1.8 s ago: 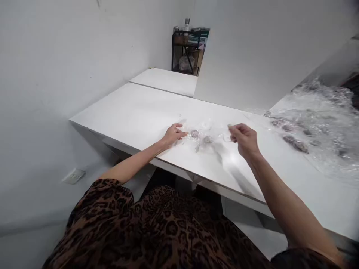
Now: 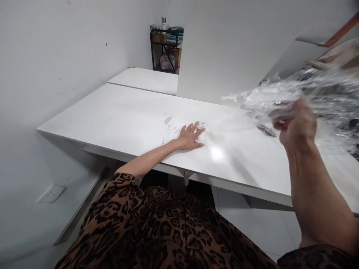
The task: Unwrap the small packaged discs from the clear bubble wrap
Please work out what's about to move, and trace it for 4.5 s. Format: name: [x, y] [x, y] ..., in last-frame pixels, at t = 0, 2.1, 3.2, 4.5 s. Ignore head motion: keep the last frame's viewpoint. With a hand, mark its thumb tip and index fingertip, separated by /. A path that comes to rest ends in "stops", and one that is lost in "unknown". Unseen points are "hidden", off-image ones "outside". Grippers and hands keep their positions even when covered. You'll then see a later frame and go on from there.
left hand: [205, 146]/[205, 131] [199, 113]/[200, 109] [183, 124]/[183, 120] [183, 125]/[184, 121]

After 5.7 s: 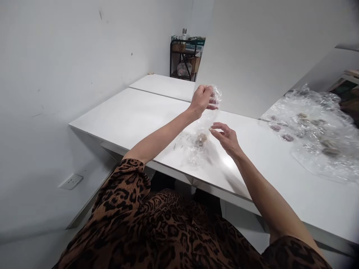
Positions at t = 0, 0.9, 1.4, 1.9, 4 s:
clear bubble wrap sheet: [202, 127] [220, 132] [215, 135] [218, 130] [219, 128]
small tan packaged disc: [201, 139] [211, 142] [213, 133] hidden hidden
left hand: [212, 84]/[211, 89] [216, 128]/[212, 132] [215, 138]/[210, 134] unknown
right hand: [210, 129]/[212, 127] [222, 131]/[225, 133] [219, 136]/[222, 137] [226, 128]/[228, 128] [222, 129]/[224, 128]

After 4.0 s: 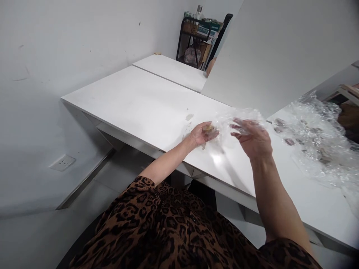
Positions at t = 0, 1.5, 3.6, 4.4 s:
right hand: [241, 125]/[243, 124] [245, 134]/[245, 133] [284, 136]/[292, 132] unknown

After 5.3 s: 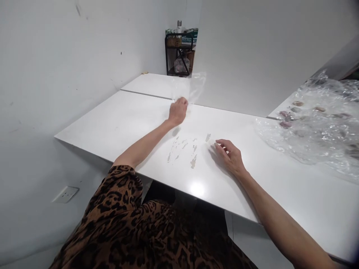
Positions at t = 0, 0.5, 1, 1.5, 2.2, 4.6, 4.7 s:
clear bubble wrap sheet: [189, 90] [207, 151] [196, 161] [191, 154] [187, 167] hidden hidden
small purple packaged disc: hidden hidden [195, 156] [178, 147] [184, 159] [234, 147] [247, 151]
left hand: [182, 101]/[184, 102] [210, 158]/[209, 146] [188, 136]/[186, 139] [166, 139]/[166, 145] [161, 152]/[156, 147] [226, 154]/[225, 140] [242, 157]/[236, 134]
right hand: [216, 147]/[214, 144] [217, 155]/[219, 153] [215, 152]/[219, 150] [227, 168]/[231, 163] [219, 155]/[220, 157] unknown

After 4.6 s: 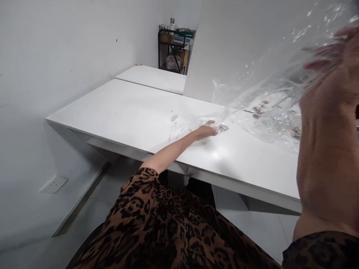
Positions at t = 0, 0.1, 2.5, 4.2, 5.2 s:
small purple packaged disc: [222, 128] [243, 128] stops
clear bubble wrap sheet: hidden hidden [189, 82] [202, 138] [208, 132]
small purple packaged disc: hidden hidden [189, 96] [201, 133] [198, 134]
left hand: [216, 133]/[215, 124] [228, 132]/[223, 118] [186, 91]/[186, 89] unknown

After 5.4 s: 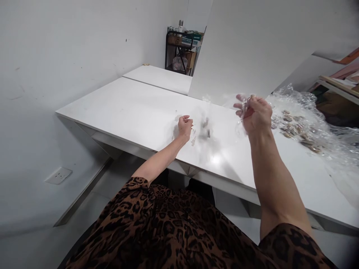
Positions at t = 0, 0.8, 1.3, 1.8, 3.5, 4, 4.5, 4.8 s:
clear bubble wrap sheet: [219, 123] [221, 100] [198, 116] [200, 113] hidden hidden hidden hidden
small purple packaged disc: [206, 132] [221, 138] [218, 136] [245, 141] hidden hidden hidden hidden
left hand: [192, 121]/[188, 118] [210, 115]/[200, 104] [190, 107]/[189, 112] [198, 110]/[196, 114] [213, 122]/[213, 121] [212, 122]/[211, 121] [212, 123]/[211, 122] [198, 116]/[199, 114]
right hand: [247, 93]/[250, 100] [241, 74]/[245, 83] [213, 137]/[214, 132] [241, 142]/[243, 139] [246, 130]/[247, 130] [250, 117]/[253, 117] unknown

